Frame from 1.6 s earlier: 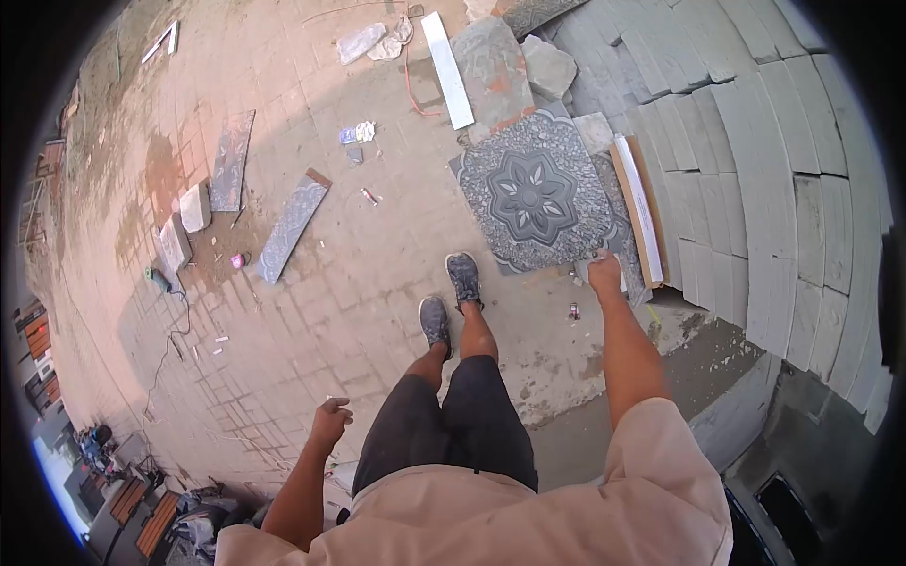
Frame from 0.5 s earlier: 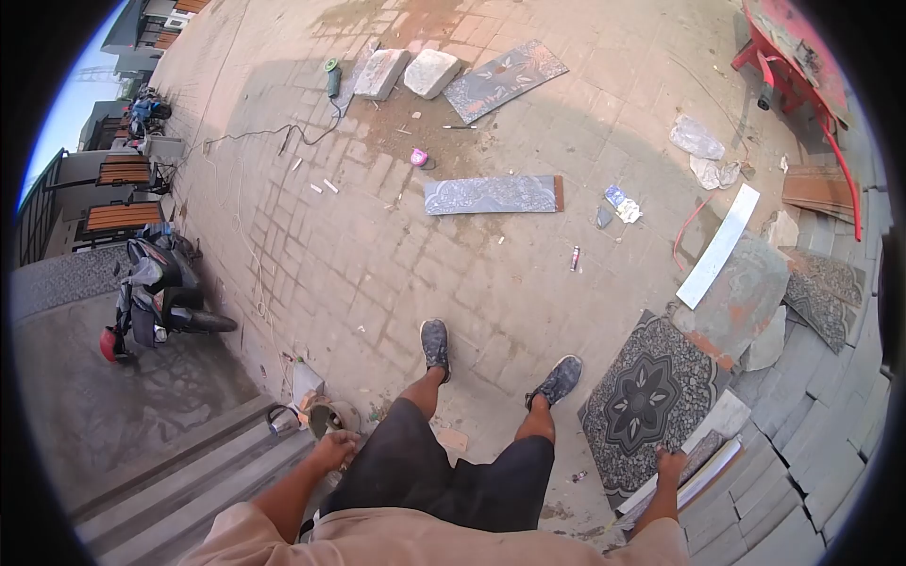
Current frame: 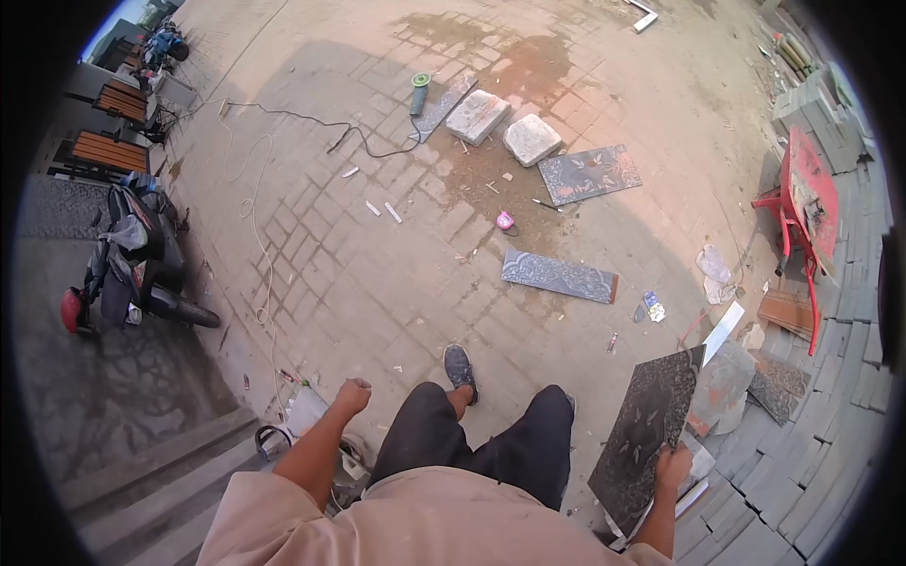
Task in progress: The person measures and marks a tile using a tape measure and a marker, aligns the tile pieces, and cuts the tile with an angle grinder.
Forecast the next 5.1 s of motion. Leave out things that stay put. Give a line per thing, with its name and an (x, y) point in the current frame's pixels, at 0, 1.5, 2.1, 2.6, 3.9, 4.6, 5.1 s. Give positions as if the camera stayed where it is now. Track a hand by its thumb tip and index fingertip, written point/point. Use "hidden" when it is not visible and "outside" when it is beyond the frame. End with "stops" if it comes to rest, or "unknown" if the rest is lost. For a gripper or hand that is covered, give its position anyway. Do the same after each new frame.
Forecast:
large square floral pebble tile: (647, 436) (486, 141) (488, 139) stops
pink tape measure: (505, 221) (505, 221) (505, 221) (505, 221) (404, 217) (416, 159) (433, 103)
black marker with white end: (548, 205) (548, 205) (548, 205) (547, 224) (485, 198) (472, 176) (485, 166)
left hand: (368, 390)/(368, 388) (423, 126)/(424, 136) (431, 121)/(425, 130) (403, 144)/(400, 150) (449, 161)/(446, 171) (450, 122)/(453, 126) (457, 79)/(466, 89)
right hand: (665, 447)/(673, 449) (533, 160)/(538, 164) (542, 201)/(543, 205) (541, 220)/(544, 224) (475, 186)/(473, 195) (475, 182)/(491, 175) (487, 168)/(499, 165)

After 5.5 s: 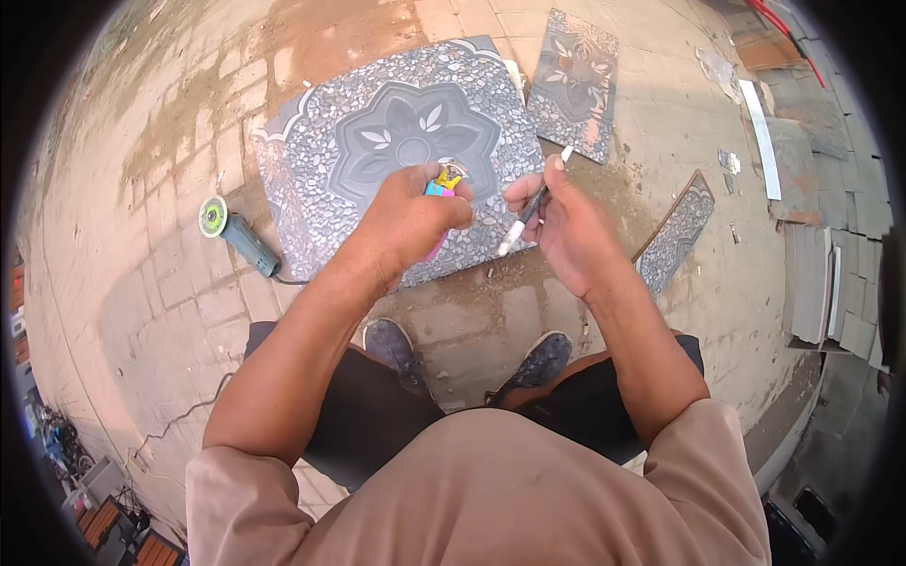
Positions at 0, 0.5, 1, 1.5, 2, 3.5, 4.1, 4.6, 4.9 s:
pink tape measure: (440, 195) (535, 214) (539, 211) (490, 261) (481, 283) (436, 303) stops
black marker with white end: (537, 201) (534, 252) (554, 240) (566, 234) (578, 218) (581, 210) (550, 225) (543, 224) (540, 223)
left hand: (479, 206)/(466, 192) (536, 253)/(518, 234) (527, 261)/(509, 255) (513, 245)/(490, 233) (513, 248)/(492, 249) (461, 268)/(445, 284) (458, 266)/(442, 278) stops
right hand: (545, 164)/(519, 188) (565, 180)/(554, 206) (534, 209)/(534, 227) (536, 241)/(540, 246) (517, 240)/(513, 247) (579, 204)/(572, 213) (523, 240)/(524, 238) stops

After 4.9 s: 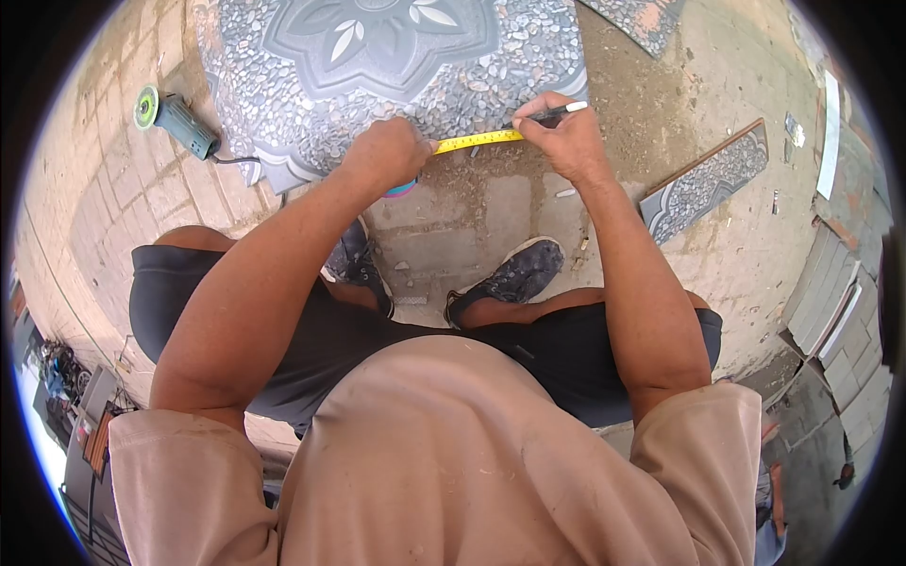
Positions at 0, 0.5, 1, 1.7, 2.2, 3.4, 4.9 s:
pink tape measure: (403, 181) (403, 181) (403, 182) outside outside outside outside
black marker with white end: (552, 112) (552, 111) (553, 111) (671, 74) (611, 95) hidden hidden
left hand: (431, 150)/(403, 155) (429, 143)/(404, 158) (428, 144)/(404, 156) outside outside outside outside
right hand: (517, 124)/(520, 119) (517, 123)/(520, 118) (517, 122)/(521, 118) (646, 53)/(651, 50) (577, 84)/(581, 82) unknown

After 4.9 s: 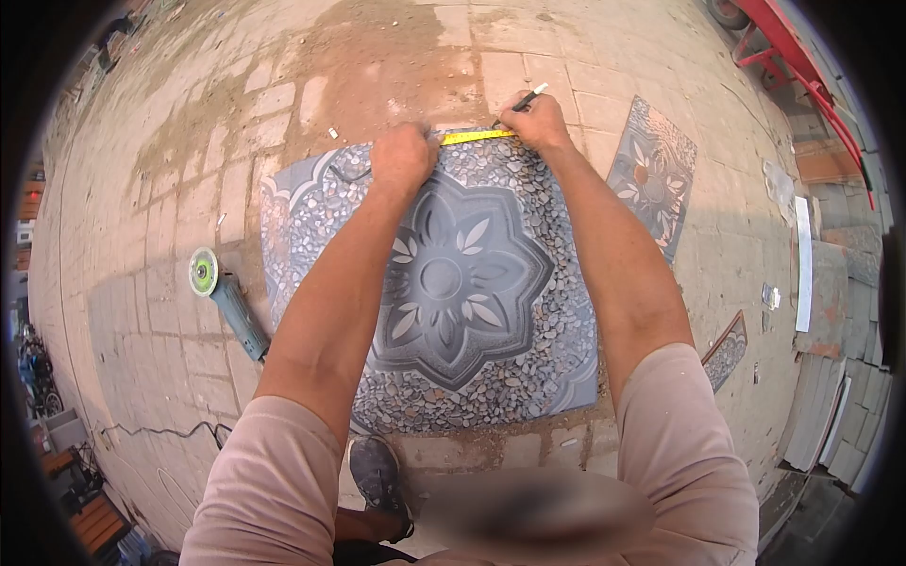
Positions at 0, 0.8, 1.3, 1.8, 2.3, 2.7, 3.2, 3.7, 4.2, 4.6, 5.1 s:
pink tape measure: (428, 150) (440, 186) (357, 401) (439, 449) (511, 444) (508, 451) (515, 450) (515, 435) (468, 437) (465, 427) (466, 425)
black marker with white end: (521, 103) (590, 268) (360, 401) (441, 442) (508, 438) (515, 433) (513, 439) (514, 440) (418, 481) (419, 456) (420, 454)
left hand: (440, 138)/(425, 139) (446, 147)/(435, 155) (351, 365)/(360, 364) (342, 421)/(344, 432) (305, 417)/(305, 415) (326, 422)/(324, 417) (422, 424)/(423, 411) (447, 417)/(449, 406) (444, 416)/(444, 409) (446, 408)/(451, 401) (445, 410)/(452, 401)
right hand: (502, 113)/(506, 115) (570, 265)/(555, 252) (330, 426)/(345, 378) (438, 468)/(420, 430) (515, 459)/(485, 432) (524, 451)/(495, 426) (530, 446)/(498, 425) (521, 446)/(501, 427) (410, 482)/(411, 476) (411, 456)/(414, 453) (408, 453)/(413, 448)

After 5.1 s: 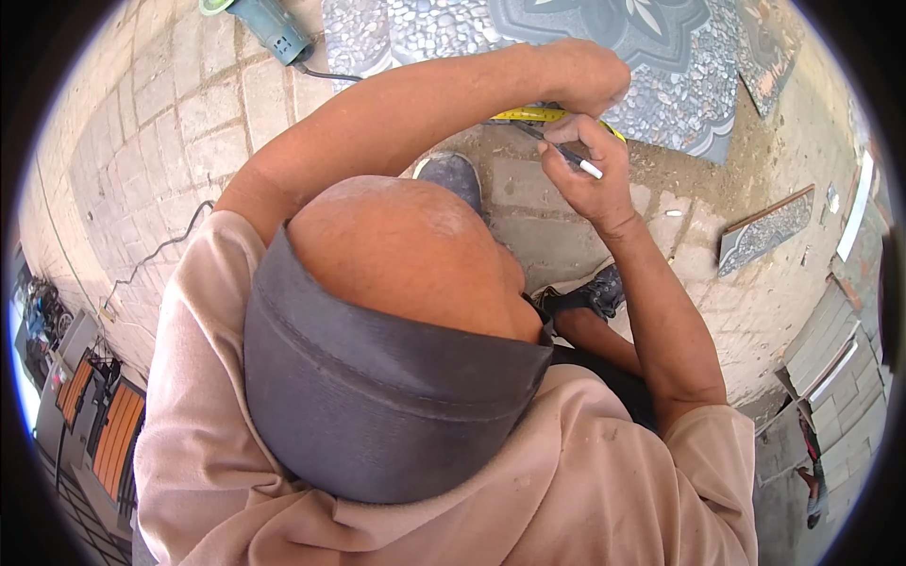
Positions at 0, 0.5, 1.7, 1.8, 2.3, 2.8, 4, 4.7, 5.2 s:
pink tape measure: (612, 134) (611, 133) (618, 153) (609, 160) (698, 4) hidden hidden hidden hidden
black marker with white end: (563, 151) (563, 150) (627, 160) (632, 169) outside hidden hidden hidden hidden
left hand: (589, 106)/(593, 102) (590, 105)/(592, 99) (587, 124)/(592, 111) (584, 124)/(589, 112) outside outside unknown
right hand: (544, 150)/(554, 142) (545, 149)/(554, 143) (603, 155)/(625, 142) (610, 165)/(624, 148) outside unknown

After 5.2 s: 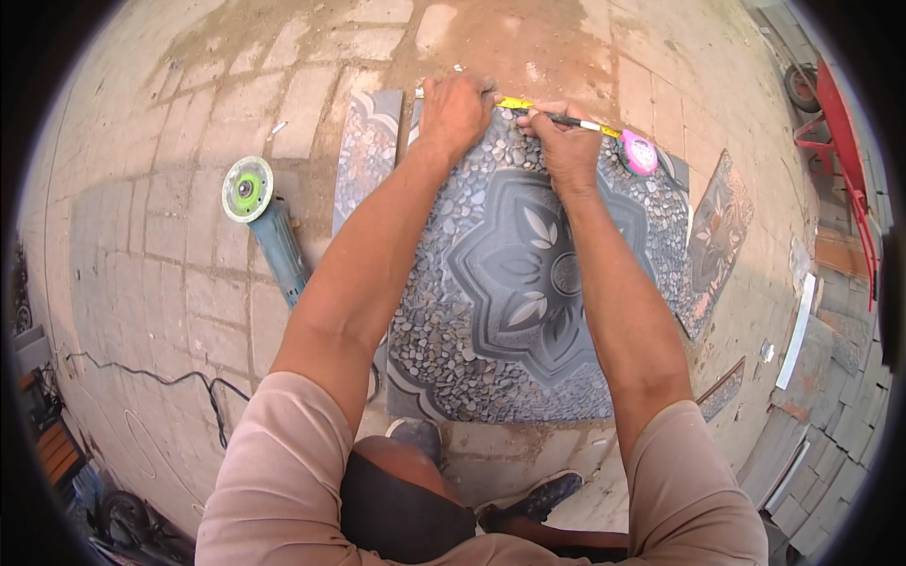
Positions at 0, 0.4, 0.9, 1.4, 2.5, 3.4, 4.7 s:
pink tape measure: (638, 154) (637, 154) (639, 154) (636, 155) (637, 409) stops
black marker with white end: (563, 119) (564, 120) (579, 115) (641, 147) (648, 427) (627, 429) (597, 436)
narrow pebble tile strip: (721, 392) (721, 392) (721, 392) (721, 392) (721, 392) (721, 392) (706, 431)
left hand: (498, 96)/(490, 94) (498, 95)/(490, 94) (497, 95)/(489, 94) (498, 90)/(497, 82) (617, 379)/(593, 384) (610, 455)/(603, 445) (621, 407)/(630, 383)
right hand: (533, 111)/(533, 109) (532, 112)/(533, 110) (557, 107)/(553, 108) (624, 178)/(635, 135) (640, 425)/(640, 428) (623, 447)/(622, 443) (655, 449)/(649, 466)

